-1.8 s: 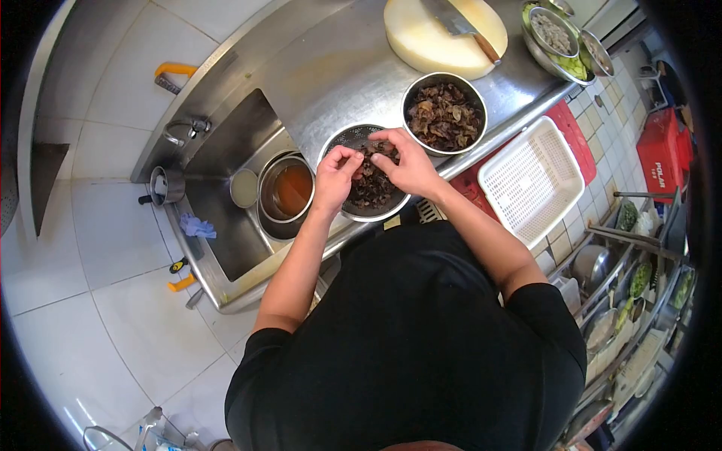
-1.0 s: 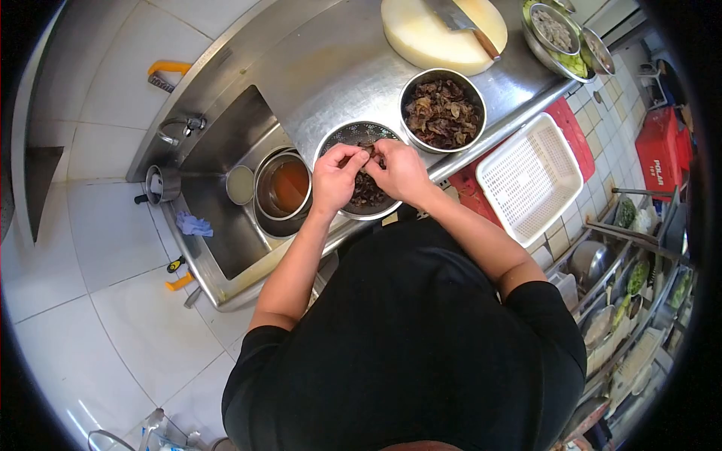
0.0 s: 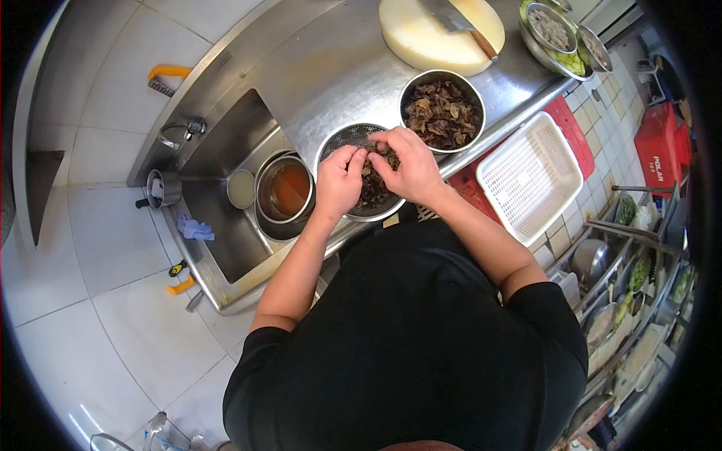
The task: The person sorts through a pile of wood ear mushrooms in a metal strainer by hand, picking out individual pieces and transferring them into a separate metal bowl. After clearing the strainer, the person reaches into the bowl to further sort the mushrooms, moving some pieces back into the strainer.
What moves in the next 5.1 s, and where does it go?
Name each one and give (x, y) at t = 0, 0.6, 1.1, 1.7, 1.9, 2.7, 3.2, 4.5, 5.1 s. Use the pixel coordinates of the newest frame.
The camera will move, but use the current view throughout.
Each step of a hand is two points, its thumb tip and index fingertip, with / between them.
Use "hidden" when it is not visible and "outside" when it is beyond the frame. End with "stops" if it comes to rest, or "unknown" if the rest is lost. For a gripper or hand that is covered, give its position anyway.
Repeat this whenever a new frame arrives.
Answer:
wood ear mushroom piece: (373, 152) (368, 154) (409, 134) (413, 160) (416, 155) hidden hidden hidden hidden
left hand: (362, 151)/(362, 158) (357, 152)/(366, 161) (402, 130)/(402, 137) (408, 156)/(407, 163) (407, 150)/(407, 157) (362, 185)/(363, 156) (355, 159)/(352, 150) (362, 158)/(365, 155) (360, 160)/(360, 159)
right hand: (379, 156)/(378, 144) (377, 150)/(375, 148) (414, 128)/(412, 127) (416, 159)/(418, 156) (424, 145)/(417, 146) (389, 165)/(387, 158) (384, 140)/(381, 121) (379, 168)/(375, 149) (376, 154)/(375, 143)

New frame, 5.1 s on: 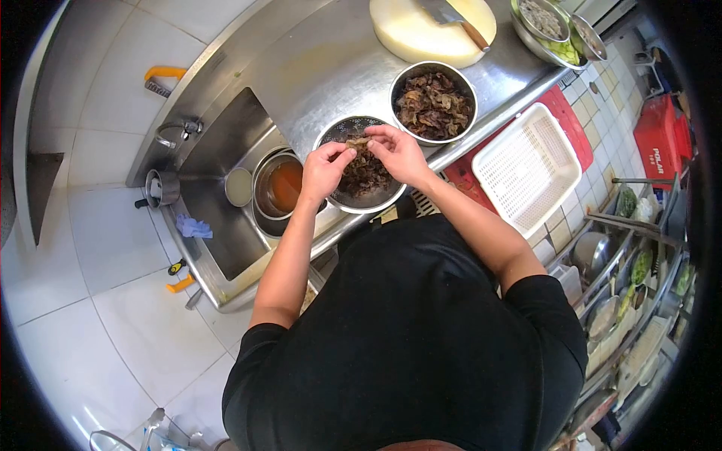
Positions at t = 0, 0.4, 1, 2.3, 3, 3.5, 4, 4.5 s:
wood ear mushroom piece: (359, 144) (360, 146) (355, 150) (330, 133) hidden hidden hidden hidden
left hand: (351, 152)/(351, 152) (360, 152)/(360, 157) (344, 140)/(353, 145) (331, 128)/(333, 127) (340, 182)/(340, 184) (342, 137)/(346, 136) (360, 182)/(348, 135) (331, 157)/(331, 143)
right hand: (367, 146)/(366, 135) (366, 158)/(361, 132) (365, 149)/(364, 145) (374, 152)/(375, 149) (373, 184)/(369, 173) (369, 192)/(366, 190) (370, 165)/(369, 140) (376, 167)/(367, 150)

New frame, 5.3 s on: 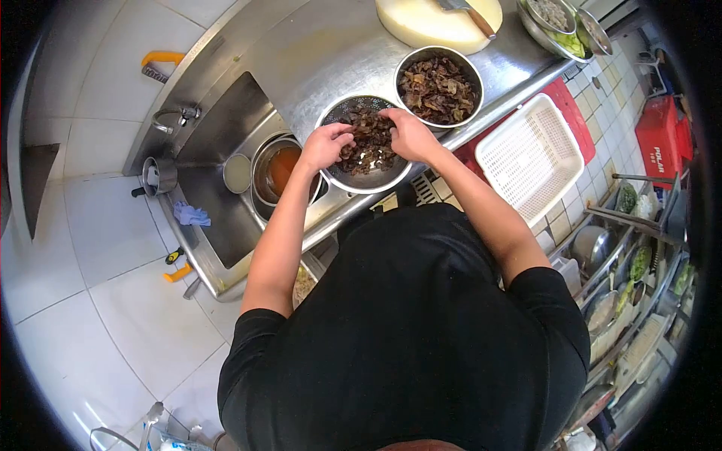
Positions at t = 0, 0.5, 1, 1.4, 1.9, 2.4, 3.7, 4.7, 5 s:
wood ear mushroom piece: hidden (360, 130) (366, 121) (363, 122) (372, 144) (373, 151) (386, 140) hidden hidden
left hand: (351, 135)/(353, 130) (355, 131)/(359, 128) (359, 122)/(364, 120) (354, 123)/(360, 116) (372, 148)/(381, 140) (369, 150)/(382, 150) (384, 144)/(384, 140) (357, 112)/(351, 105) (344, 137)/(344, 130)
right hand: (394, 131)/(384, 112) (364, 133)/(362, 125) (374, 128)/(376, 120) (368, 131)/(368, 125) (377, 151)/(380, 143) (376, 151)/(378, 147) (389, 138)/(388, 137) (429, 83)/(434, 84) (430, 76)/(430, 78)

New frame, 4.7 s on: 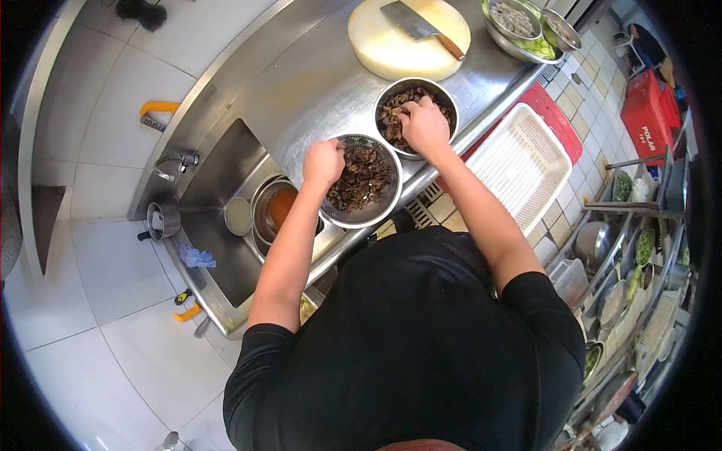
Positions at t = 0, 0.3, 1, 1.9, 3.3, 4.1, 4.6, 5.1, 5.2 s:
wood ear mushroom piece: hidden hidden hidden (344, 163) (369, 152) (400, 140) (343, 170) (345, 180) (344, 181)
left hand: (342, 151)/(336, 145) (333, 176)/(333, 169) (326, 174)/(326, 167) (335, 164)/(333, 161) (363, 152)/(366, 151) (401, 152)/(390, 139) (334, 173)/(338, 169) (343, 184)/(342, 178) (341, 188)/(340, 183)
right hand: (405, 116)/(410, 116) (405, 109)/(405, 111) (424, 107)/(425, 91) (358, 168)/(349, 157) (372, 150)/(372, 153) (410, 138)/(399, 123) (353, 171)/(350, 155) (350, 179)/(351, 175) (351, 181)/(350, 180)

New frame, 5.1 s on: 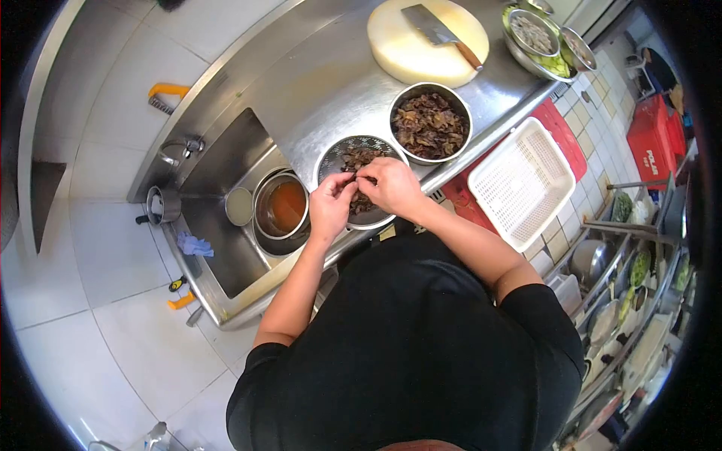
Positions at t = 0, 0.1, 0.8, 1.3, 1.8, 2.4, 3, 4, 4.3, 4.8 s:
wood ear mushroom piece: hidden hidden hidden hidden hidden hidden (363, 166) (331, 197) (336, 215) (350, 191)
left hand: (353, 183)/(352, 177) (350, 187)/(349, 181) (357, 181)/(354, 166) (350, 180)/(353, 177) (362, 193)/(353, 167) (346, 177)/(345, 164) (361, 178)/(356, 163) (328, 205)/(329, 203) (327, 208)/(332, 205) (350, 201)/(342, 194)
right hand: (362, 179)/(362, 175) (362, 181)/(361, 180) (361, 176)/(361, 163) (364, 177)/(367, 177) (421, 126)/(431, 109) (373, 178)/(371, 166) (369, 165)/(368, 154) (334, 205)/(334, 207) (334, 210)/(333, 214) (352, 188)/(354, 184)

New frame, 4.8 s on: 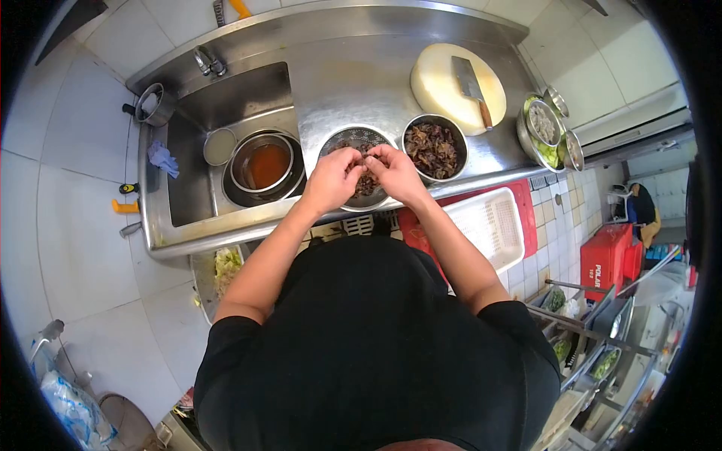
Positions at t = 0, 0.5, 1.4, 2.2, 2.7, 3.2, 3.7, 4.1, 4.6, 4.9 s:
wood ear mushroom piece: (363, 161) (401, 148) (421, 146) (389, 175) hidden hidden hidden hidden hidden hidden
wood ear mushroom piece: hidden hidden hidden hidden hidden (361, 148) (356, 143) (346, 147) (352, 158) (357, 164)
left hand: (362, 168)/(357, 160) (399, 148)/(401, 156) (419, 144)/(414, 144) (386, 180)/(377, 181) (338, 167)/(332, 164) (355, 155)/(354, 146) (348, 143)/(348, 149) (341, 146)/(340, 149) (348, 153)/(348, 157) (354, 161)/(351, 165)
right hand: (366, 160)/(366, 159) (402, 145)/(397, 148) (427, 139)/(424, 141) (392, 176)/(392, 172) (352, 161)/(355, 153) (363, 156)/(366, 135) (362, 147)/(362, 129) (349, 152)/(349, 143) (347, 162)/(350, 162) (356, 170)/(360, 169)

